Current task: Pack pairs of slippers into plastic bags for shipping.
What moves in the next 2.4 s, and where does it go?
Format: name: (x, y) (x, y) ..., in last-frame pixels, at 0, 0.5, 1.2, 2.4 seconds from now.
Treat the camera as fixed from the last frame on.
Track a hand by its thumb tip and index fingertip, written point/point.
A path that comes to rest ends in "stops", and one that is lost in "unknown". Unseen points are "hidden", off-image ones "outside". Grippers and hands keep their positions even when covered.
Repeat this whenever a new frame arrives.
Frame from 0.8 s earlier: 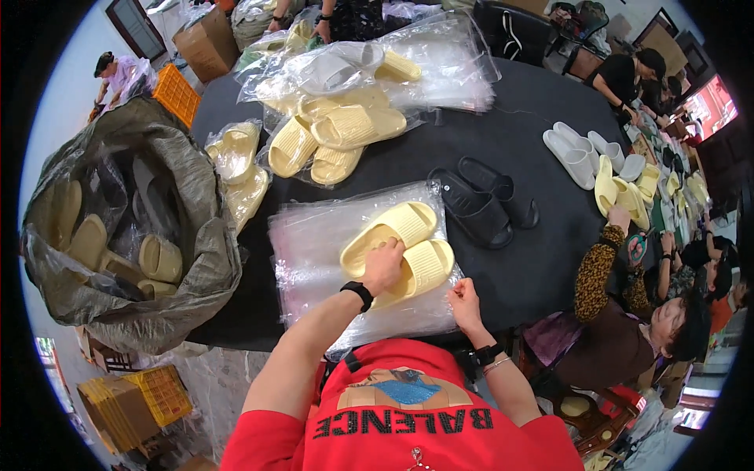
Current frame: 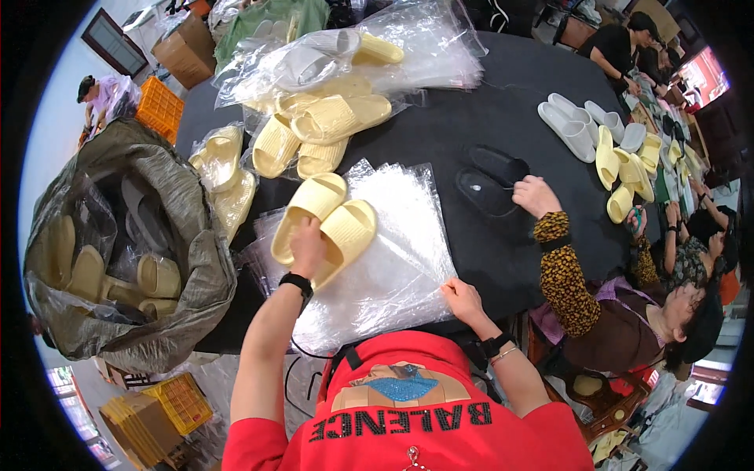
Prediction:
pair of yellow slippers: (325, 230) (352, 248) (540, 164) (540, 164)
left hand: (321, 233)/(321, 225) (349, 258)/(357, 251) (402, 225)/(416, 202) (161, 227)/(141, 221)
right hand: (444, 287)/(448, 289) (450, 296)/(452, 298) (449, 301)/(451, 302) (432, 286)/(437, 253)

